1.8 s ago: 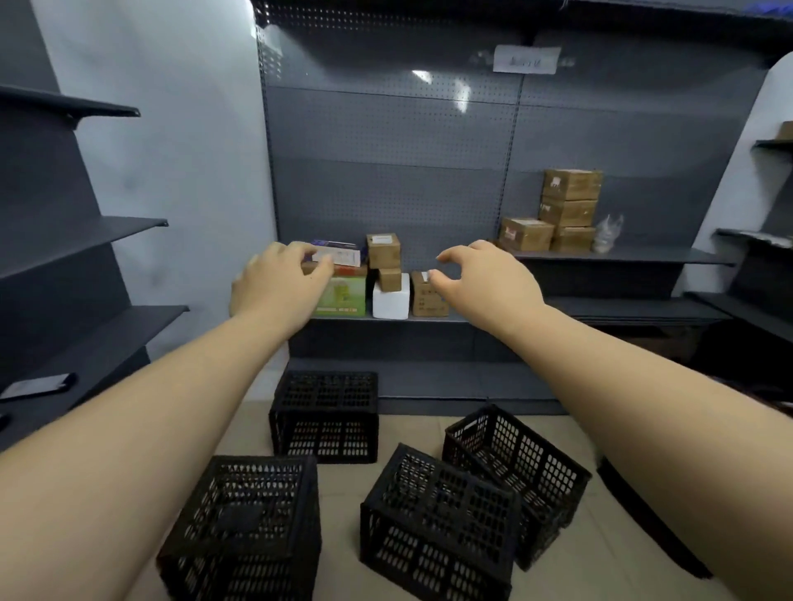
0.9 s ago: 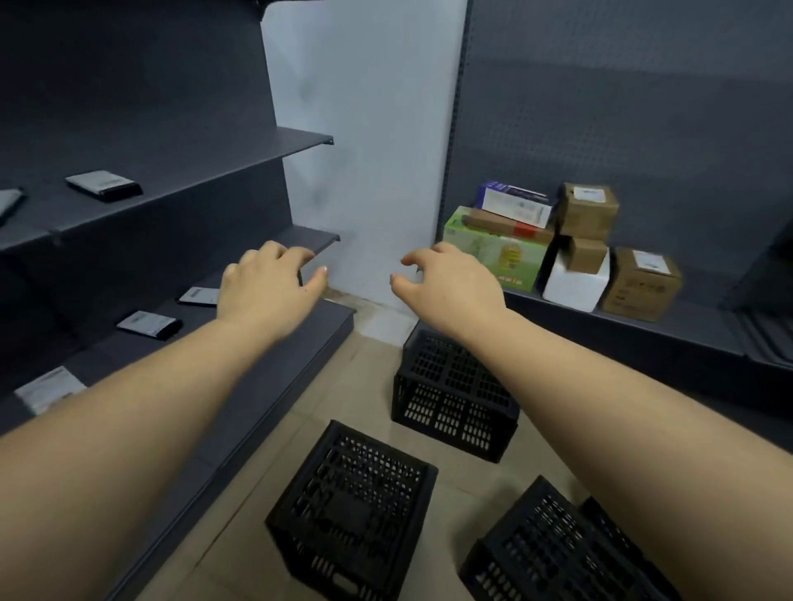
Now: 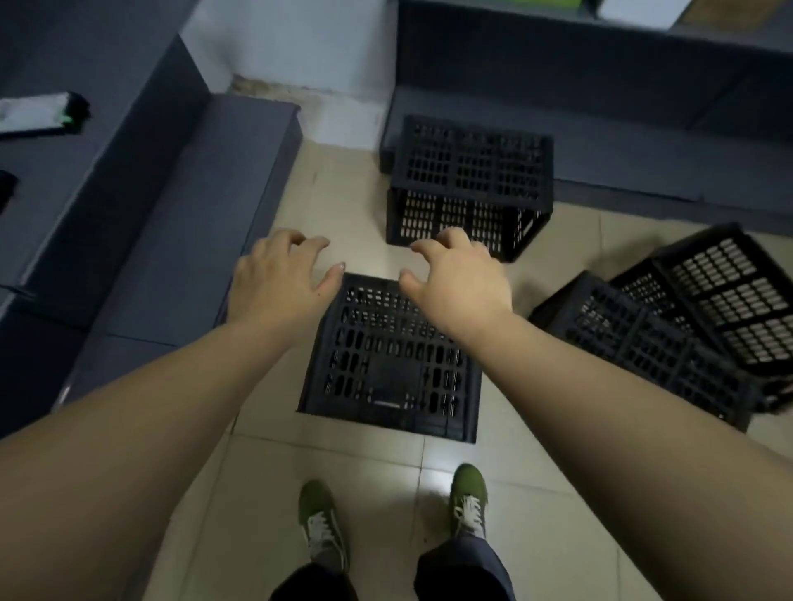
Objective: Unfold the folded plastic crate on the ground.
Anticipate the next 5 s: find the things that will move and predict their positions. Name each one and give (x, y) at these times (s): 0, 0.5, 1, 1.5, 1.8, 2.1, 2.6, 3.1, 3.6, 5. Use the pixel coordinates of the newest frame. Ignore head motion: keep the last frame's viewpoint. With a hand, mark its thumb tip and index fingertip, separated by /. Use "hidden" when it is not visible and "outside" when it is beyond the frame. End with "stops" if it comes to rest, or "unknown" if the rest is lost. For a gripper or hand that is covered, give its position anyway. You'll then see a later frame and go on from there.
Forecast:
black plastic crate: (394, 359) (394, 359) (394, 359) (392, 323) (402, 310) (409, 307) (410, 400) (417, 393) (422, 383) (320, 368)
left hand: (337, 262)/(322, 237) (376, 405)/(367, 376) (378, 423)/(366, 392) (366, 366)/(360, 336) (367, 332)/(355, 305) (380, 314)/(360, 287) (387, 338)/(371, 307) (391, 343)/(379, 321) (427, 317)/(416, 298) (652, 393)/(629, 370)
right hand: (404, 266)/(415, 237) (407, 401)/(419, 366) (396, 434)/(409, 398) (403, 385)/(407, 359) (415, 327)/(413, 303) (427, 297)/(422, 275) (428, 339)/(421, 327) (451, 311)/(445, 302) (448, 305)/(451, 294) (664, 424)/(675, 388)

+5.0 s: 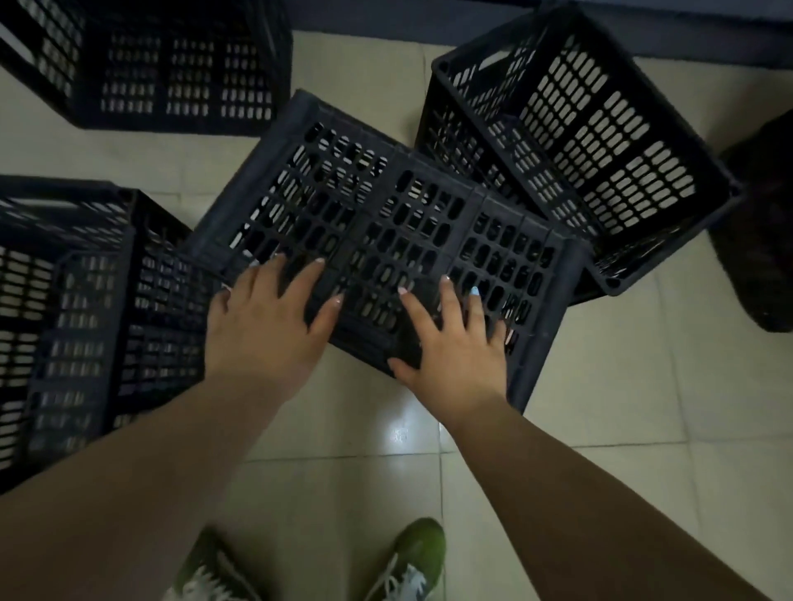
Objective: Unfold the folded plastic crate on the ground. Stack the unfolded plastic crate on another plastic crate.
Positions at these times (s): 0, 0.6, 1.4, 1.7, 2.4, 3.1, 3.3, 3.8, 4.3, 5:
black plastic crate: (390, 248) (414, 256) (376, 340) (380, 339) (382, 346) (367, 292) (293, 283) outside outside outside
left hand: (335, 298)/(315, 259) (279, 315)/(264, 279) (274, 339)/(233, 296) (310, 348)/(272, 317) (269, 345)/(238, 271) outside unknown
right hand: (390, 353)/(409, 281) (387, 355)/(378, 287) (453, 335)/(475, 279) (487, 340)/(494, 283) (494, 307)/(510, 243) (635, 233)/(750, 28) (636, 182)/outside unknown

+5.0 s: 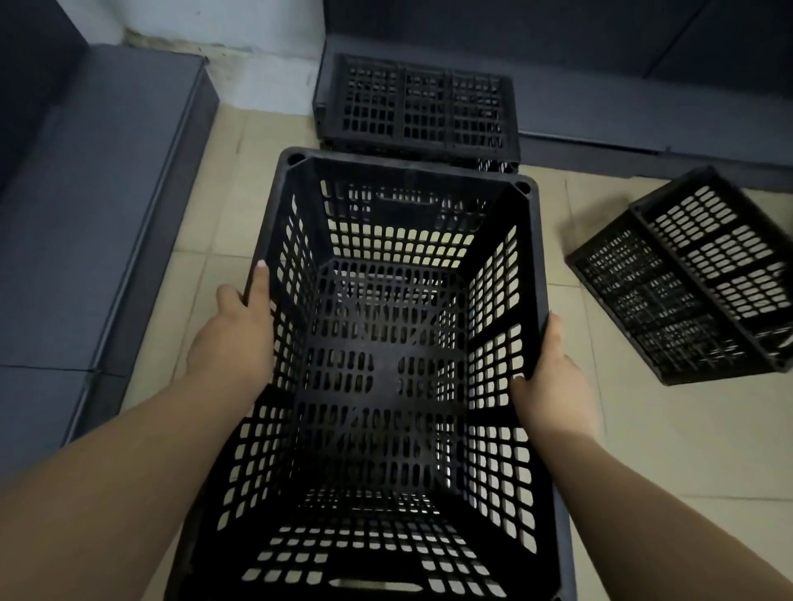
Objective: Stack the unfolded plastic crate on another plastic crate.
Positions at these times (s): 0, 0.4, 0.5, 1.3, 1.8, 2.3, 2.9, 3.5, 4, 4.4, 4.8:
black plastic crate: (384, 378) (400, 354) (401, 356) (413, 416) (415, 433) (404, 424) (396, 391) (399, 379) (416, 342) (324, 238) (324, 238)
left hand: (252, 345)/(251, 255) (269, 325)/(262, 242) (292, 334)/(271, 259) (324, 560)/(308, 514) (345, 566)/(307, 521) (329, 548)/(296, 505) (323, 500)/(292, 460) (372, 493)/(351, 426) (458, 453)/(461, 412) (514, 404)/(504, 358) (708, 301)/(683, 270)
right hand: (528, 377)/(550, 314) (537, 336)/(562, 266) (511, 348)/(544, 280) (481, 582)/(494, 521) (477, 573)/(494, 527) (457, 557)/(476, 516) (443, 512)/(464, 476) (493, 476)/(509, 422) (501, 472)/(506, 417) (615, 403)/(618, 353) outside/(782, 328)

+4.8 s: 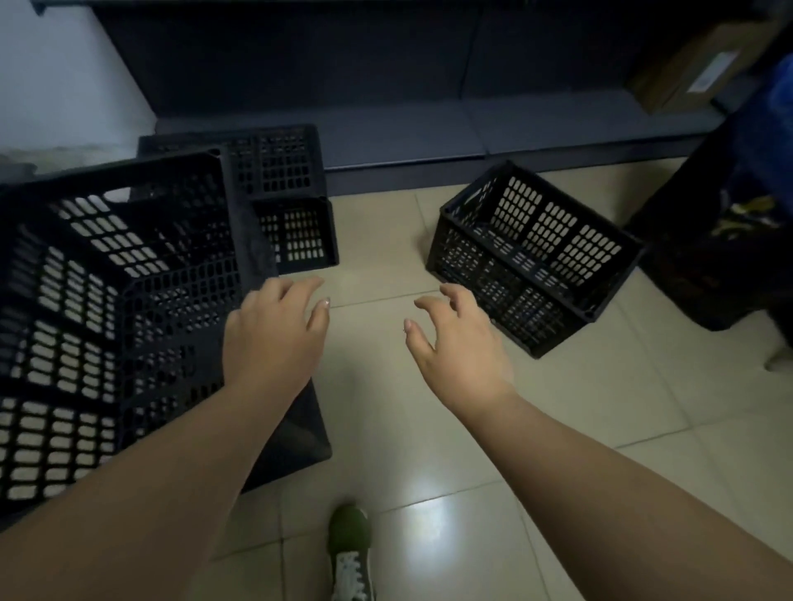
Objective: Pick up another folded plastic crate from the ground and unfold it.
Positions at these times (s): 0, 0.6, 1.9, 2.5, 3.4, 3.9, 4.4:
black plastic crate: (533, 258) (533, 258) (533, 258) (525, 259) (553, 188) (674, 48) outside
left hand: (320, 296)/(315, 274) (519, 164)/(509, 151) (534, 173)/(506, 170) (521, 252)/(495, 259) (554, 170)/(515, 160) outside unknown
right hand: (410, 319)/(417, 300) (584, 191)/(587, 186) (575, 145)/(567, 142) (558, 217)/(546, 198) (599, 118)/(572, 80) outside outside

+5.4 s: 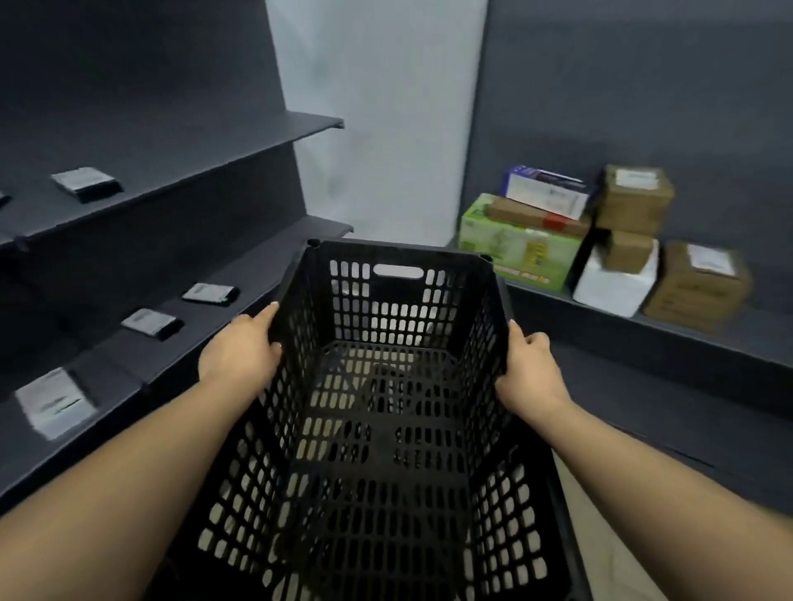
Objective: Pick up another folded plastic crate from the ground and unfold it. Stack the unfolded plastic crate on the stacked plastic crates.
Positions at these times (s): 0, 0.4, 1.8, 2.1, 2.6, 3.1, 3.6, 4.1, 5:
black plastic crate: (384, 434) (404, 427) (402, 441) (399, 437) (398, 432) (396, 448) (402, 437) (408, 431) (382, 400)
left hand: (277, 334)/(271, 292) (313, 334)/(313, 301) (330, 386)/(332, 348) (315, 431)/(315, 392) (299, 514)/(296, 497) (279, 540)/(269, 531) (287, 525)/(282, 516) (301, 501)/(310, 450) (437, 440)/(421, 414)
right hand: (500, 375)/(514, 318) (507, 386)/(523, 337) (456, 461)/(488, 430) (424, 513)/(460, 492) (387, 556)/(416, 554) (383, 594)/outside (382, 577)/(412, 589) (359, 532)/(402, 514) (500, 468)/(513, 450)

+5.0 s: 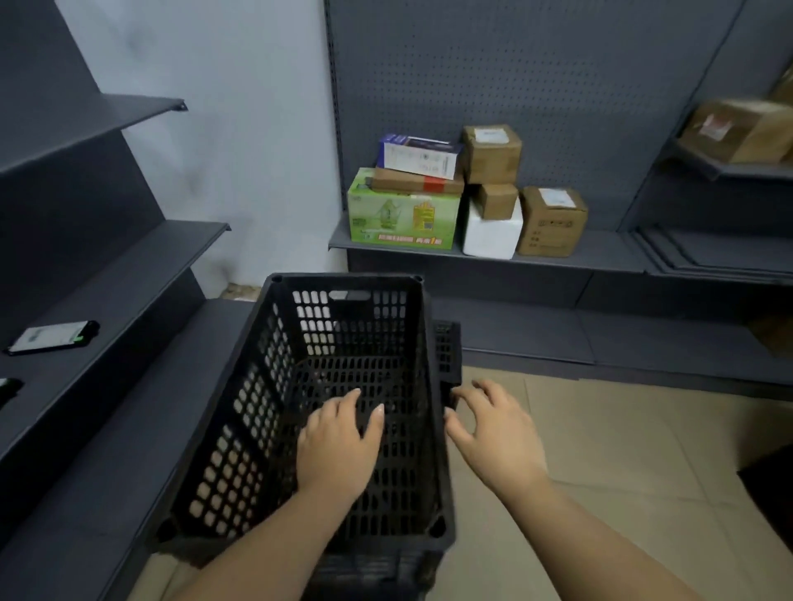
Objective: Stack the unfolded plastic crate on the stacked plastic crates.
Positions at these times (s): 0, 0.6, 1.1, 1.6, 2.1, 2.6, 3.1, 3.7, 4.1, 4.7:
black plastic crate: (446, 353) (446, 353) (446, 353) (446, 353) (446, 353) (446, 353) (424, 332) (477, 351) (478, 359) (473, 373)
left hand: (382, 405)/(358, 387) (509, 300)/(487, 297) (472, 230)/(455, 233) (410, 255)/(393, 265) (408, 334)/(388, 341) (425, 360)/(398, 364) (438, 354)/(410, 356) (490, 347)/(469, 340) (482, 397)/(456, 400) (461, 414)/(435, 422)
right hand: (447, 410)/(453, 391) (576, 304)/(574, 294) (525, 223)/(524, 218) (448, 243)/(442, 240) (422, 314)/(412, 306) (426, 352)/(414, 343) (456, 353)/(443, 345) (510, 372)/(489, 353) (515, 365)/(493, 340) (487, 357)/(467, 339)

